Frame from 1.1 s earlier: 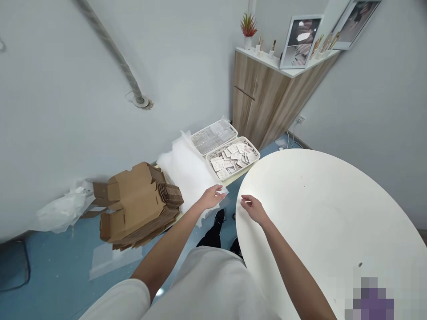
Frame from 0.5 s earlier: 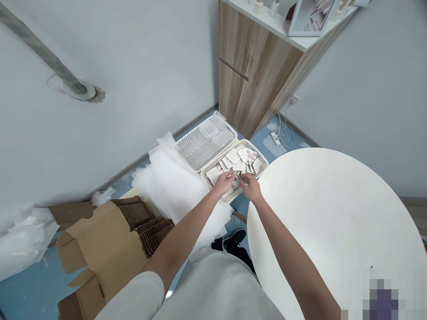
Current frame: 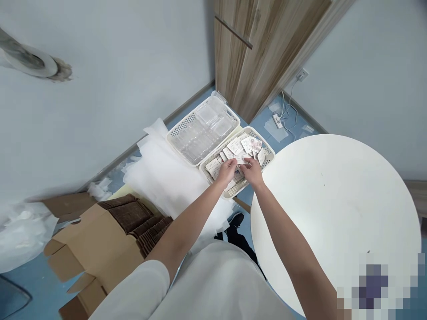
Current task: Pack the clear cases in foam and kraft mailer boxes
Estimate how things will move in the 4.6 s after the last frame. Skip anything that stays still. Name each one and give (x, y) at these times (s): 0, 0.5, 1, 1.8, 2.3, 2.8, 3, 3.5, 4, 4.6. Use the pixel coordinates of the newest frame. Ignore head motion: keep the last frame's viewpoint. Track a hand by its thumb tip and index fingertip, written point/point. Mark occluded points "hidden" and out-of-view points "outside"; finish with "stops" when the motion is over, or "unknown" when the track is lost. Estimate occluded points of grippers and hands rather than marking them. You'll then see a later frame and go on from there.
white card of pink press-on nails: (240, 161) (247, 177) (294, 248) (327, 294) (326, 303) (317, 298) (313, 293) (297, 263) (267, 217) (262, 207)
left hand: (236, 161)/(238, 160) (243, 184)/(241, 180) (293, 265)/(284, 251) (332, 316)/(323, 287) (328, 317)/(322, 292) (321, 315)/(314, 295) (317, 308)/(309, 288) (294, 278)/(298, 259) (261, 226)/(266, 212) (259, 218)/(259, 200)
right hand: (242, 165)/(244, 159) (249, 189)/(254, 177) (293, 267)/(303, 248) outside/(347, 299) outside/(344, 314) outside/(337, 303) outside/(336, 298) (304, 286)/(314, 264) (271, 229)/(277, 214) (263, 216)/(273, 204)

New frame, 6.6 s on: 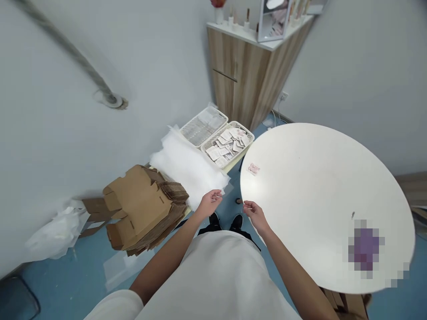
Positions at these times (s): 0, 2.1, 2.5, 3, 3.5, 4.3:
clear hinged plastic case: hidden (212, 125) (209, 129) (205, 175) (242, 225) (315, 242)
left hand: (222, 197)/(221, 191) (211, 126)/(208, 125) (205, 130)/(202, 126) (200, 180)/(202, 176) (241, 216)/(242, 210) (312, 232)/(308, 224)
right hand: (245, 207)/(244, 202) (214, 129)/(216, 126) (212, 131)/(216, 127) (210, 181)/(219, 171) (252, 228)/(256, 215) (332, 248)/(328, 240)

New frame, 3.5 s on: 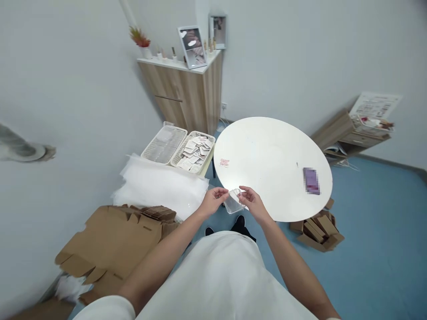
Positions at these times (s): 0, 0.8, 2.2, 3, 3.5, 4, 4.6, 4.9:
clear hinged plastic case: (234, 201) (279, 189) (275, 183) (283, 180) (287, 179) (280, 181) (270, 186) (268, 185)
left hand: (229, 194)/(228, 191) (278, 182)/(275, 180) (276, 190)/(271, 172) (288, 185)/(280, 172) (291, 186)/(283, 171) (282, 194)/(274, 183) (271, 195)/(264, 186) (266, 195)/(263, 186)
right hand: (241, 197)/(240, 188) (293, 185)/(290, 183) (283, 192)/(284, 180) (290, 186)/(290, 178) (299, 184)/(297, 177) (295, 175)/(288, 177) (283, 194)/(279, 189) (279, 192)/(275, 189)

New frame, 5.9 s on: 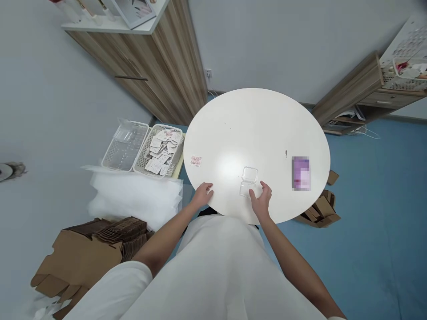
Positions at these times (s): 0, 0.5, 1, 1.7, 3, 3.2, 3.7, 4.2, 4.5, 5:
white card of pink press-on nails: (196, 161) (196, 161) (196, 161) (204, 169) (247, 189) (248, 189) (238, 192) (232, 196) stops
clear hinged plastic case: (249, 182) (247, 181) (247, 181) (247, 181) (248, 183) (249, 182) (240, 186) (234, 190) (233, 188) (231, 193)
left hand: (211, 192)/(213, 186) (190, 168)/(190, 155) (192, 167)/(194, 156) (200, 176)/(202, 161) (241, 197)/(244, 180) (241, 195)/(242, 184) (231, 195)/(233, 184) (224, 200)/(228, 186) (222, 200)/(224, 183) (219, 195)/(224, 191)
right hand: (251, 191)/(260, 182) (205, 171)/(208, 161) (201, 167)/(204, 158) (210, 177)/(212, 163) (253, 198)/(254, 184) (252, 199)/(256, 185) (241, 204)/(248, 188) (249, 188)/(243, 184) (244, 188)/(245, 181) (243, 192)/(243, 188)

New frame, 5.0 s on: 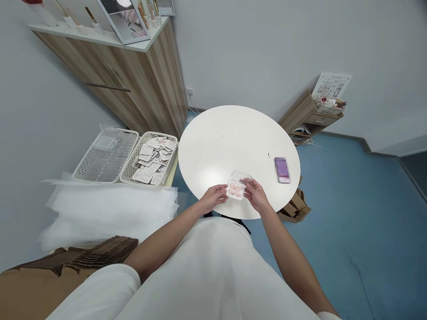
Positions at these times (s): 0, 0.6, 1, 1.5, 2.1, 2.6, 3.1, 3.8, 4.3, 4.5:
white card of pink press-on nails: (236, 189) (244, 187) (250, 187) (255, 189) (250, 187) (222, 176) (192, 165) (193, 159) stops
clear hinged plastic case: (237, 186) (245, 186) (250, 187) (255, 188) (250, 186) (222, 176) (192, 165) (193, 159) stops
left hand: (226, 189)/(228, 187) (231, 182)/(237, 186) (243, 190)/(243, 189) (251, 193)/(248, 189) (246, 193)/(244, 199) (219, 185)/(215, 177) (191, 171)/(187, 166) (192, 167)/(187, 160) (189, 192)/(182, 185) (185, 215)/(179, 209)
right hand: (247, 184)/(246, 181) (255, 184)/(252, 180) (260, 186)/(256, 178) (263, 195)/(259, 187) (256, 191)/(253, 186) (228, 181)/(231, 176) (197, 170)/(200, 165) (198, 164)/(200, 160) (207, 179)/(207, 171) (198, 194)/(195, 188)

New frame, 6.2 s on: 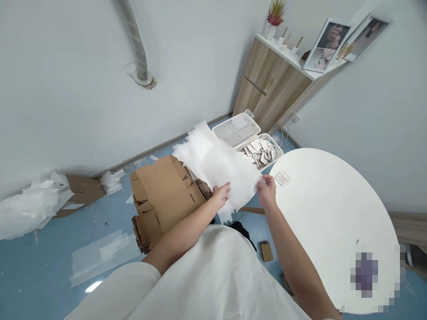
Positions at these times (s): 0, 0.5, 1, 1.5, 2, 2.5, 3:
white foam sheet: (234, 175) (239, 190) (272, 214) (287, 218) (282, 221) (284, 218) (284, 218)
left hand: (230, 182)/(223, 182) (241, 198)/(233, 187) (280, 205)/(273, 195) (298, 233)/(293, 221) (294, 225)/(296, 214) (292, 241)/(300, 231) (291, 221)/(295, 209)
right hand: (259, 182)/(264, 178) (267, 194)/(268, 191) (327, 247)/(319, 237) (326, 269)/(321, 258) (315, 261)/(317, 252) (305, 255)/(314, 247) (310, 246)/(318, 240)

